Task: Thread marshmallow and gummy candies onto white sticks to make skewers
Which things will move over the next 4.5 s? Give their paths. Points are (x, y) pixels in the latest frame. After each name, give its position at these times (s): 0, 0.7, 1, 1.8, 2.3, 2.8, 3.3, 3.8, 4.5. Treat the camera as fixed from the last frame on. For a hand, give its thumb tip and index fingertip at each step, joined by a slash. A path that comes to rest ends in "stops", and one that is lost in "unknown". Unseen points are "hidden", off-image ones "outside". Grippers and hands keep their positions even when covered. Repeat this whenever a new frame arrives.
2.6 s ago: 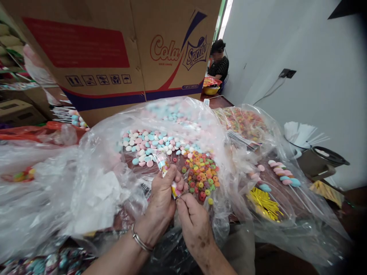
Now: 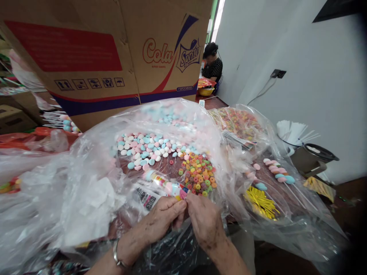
marshmallow and gummy skewer: (170, 187) (160, 215) (167, 212) (169, 219) (161, 231) (160, 227) (158, 237) (166, 234) (177, 228)
printed clear candy wrapper: (164, 184) (156, 219) (165, 217) (167, 224) (158, 236) (155, 232) (155, 240) (163, 236) (175, 231)
left hand: (187, 202)/(179, 227) (177, 193)/(174, 210) (177, 190)/(173, 205) (180, 195)/(178, 204) (178, 209)/(177, 210) (181, 213)/(178, 224) (189, 223)/(179, 231) (195, 217)/(197, 228) (198, 208)/(189, 216)
right hand: (191, 203)/(184, 201) (193, 190)/(188, 184) (178, 196)/(177, 197) (175, 198)/(176, 202) (175, 210)/(174, 202) (179, 205)/(177, 212) (188, 225)/(182, 215) (215, 208)/(214, 216) (265, 199)/(255, 192)

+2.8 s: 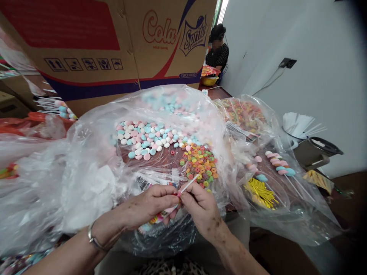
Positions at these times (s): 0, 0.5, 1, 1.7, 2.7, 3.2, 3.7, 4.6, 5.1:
marshmallow and gummy skewer: (162, 213) (161, 223) (168, 220) (179, 215) (181, 213) (182, 210) (184, 218) (166, 201) (158, 162)
printed clear candy wrapper: (157, 218) (157, 225) (166, 222) (178, 217) (179, 217) (179, 213) (182, 218) (164, 205) (156, 160)
gold twist tie: hidden hidden hidden hidden (184, 185) (190, 180) (189, 175) (186, 167) (176, 176)
left hand: (184, 201)/(180, 211) (192, 210)/(181, 217) (198, 205)/(199, 215) (201, 196)/(191, 204) (194, 189)/(189, 192) (198, 189)/(189, 194) (199, 219)/(197, 219) (162, 144)/(183, 157) (143, 136)/(165, 144)
right hand: (181, 193)/(179, 200) (190, 212)/(184, 202) (218, 196)/(216, 204) (266, 189)/(255, 182) (197, 194)/(196, 204) (192, 196)/(191, 198) (192, 215)/(195, 212) (189, 170)/(186, 178) (182, 177)/(178, 186)

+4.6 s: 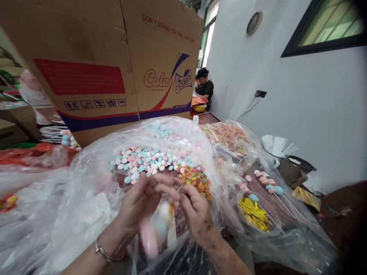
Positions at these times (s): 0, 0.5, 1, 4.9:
marshmallow and gummy skewer: (159, 225) (153, 186) (168, 195) hidden
printed clear candy wrapper: (157, 229) (151, 185) (170, 192) hidden
gold twist tie: (178, 190) (169, 199) hidden hidden
marshmallow and gummy skewer: (246, 190) (246, 190) (246, 190) (262, 180)
left hand: (157, 171)/(174, 181) (141, 163)/(160, 170) (161, 183)/(173, 202) unknown
right hand: (181, 193)/(178, 201) (175, 200)/(171, 210) (169, 205)/(164, 213) (289, 206)/(282, 210)

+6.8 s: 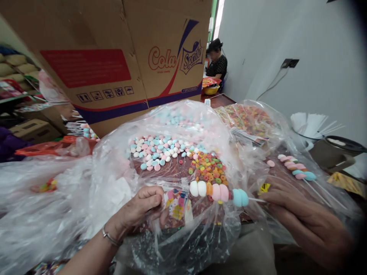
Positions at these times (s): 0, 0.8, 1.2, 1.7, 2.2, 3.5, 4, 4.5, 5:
marshmallow and gummy skewer: hidden (210, 152) (184, 158) (182, 160) (193, 162) (189, 201) (183, 211) (179, 210) (183, 193)
printed clear candy wrapper: (169, 202) (178, 200) (179, 199) (183, 203) (180, 201) (172, 203) (168, 193) (165, 185) (163, 177)
left hand: (162, 197)/(159, 209) (177, 196)/(174, 212) (180, 196)/(177, 212) (183, 197)/(182, 214) (176, 198)/(174, 213) (172, 200)/(170, 211) unknown

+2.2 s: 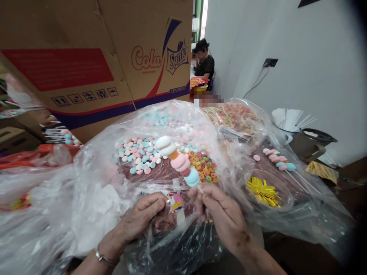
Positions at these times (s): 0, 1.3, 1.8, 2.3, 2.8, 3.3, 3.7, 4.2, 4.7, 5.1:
marshmallow and gummy skewer: (180, 163) (179, 203) (173, 214) (168, 213) (173, 195) (166, 196) (164, 193) (165, 192) (173, 190) (165, 195)
printed clear candy wrapper: (170, 204) (161, 206) (157, 197) (154, 188) (151, 180) (147, 179) (148, 177) (149, 176) (161, 177) (150, 178)
right hand: (202, 194)/(194, 205) (221, 206)/(208, 203) (207, 214)/(208, 229) (197, 220)/(201, 236) (200, 219)/(203, 233) (196, 229)/(188, 229) (191, 228)/(183, 225) (187, 222)/(182, 228) (189, 217)/(189, 231) (188, 225)/(179, 219)

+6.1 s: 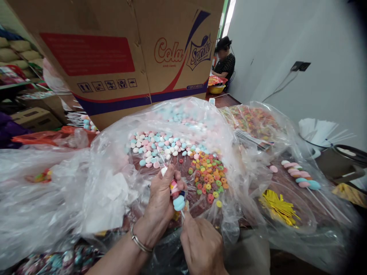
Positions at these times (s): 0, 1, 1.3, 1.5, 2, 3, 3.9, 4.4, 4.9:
marshmallow and gummy skewer: (175, 192) (171, 191) (172, 191) (171, 192) (171, 193) (169, 198) (180, 222) stops
printed clear candy wrapper: (169, 176) (160, 176) (161, 175) (161, 176) (161, 178) (167, 180) (183, 190) (182, 191) (184, 193)
left hand: (177, 165)/(174, 171) (158, 162)/(162, 166) (163, 162)/(165, 166) (162, 162)/(164, 168) (158, 164)/(164, 171) (166, 169)/(171, 181) (184, 189)/(187, 209) (183, 194)/(192, 213) (185, 201)/(188, 214)
right hand: (190, 225)/(183, 211) (189, 220)/(186, 232) (188, 221)/(185, 237) (191, 225)/(182, 227) (191, 225)/(184, 214) (172, 241)/(165, 238) (193, 206)/(191, 223) (189, 202)/(190, 216) (187, 203)/(190, 214)

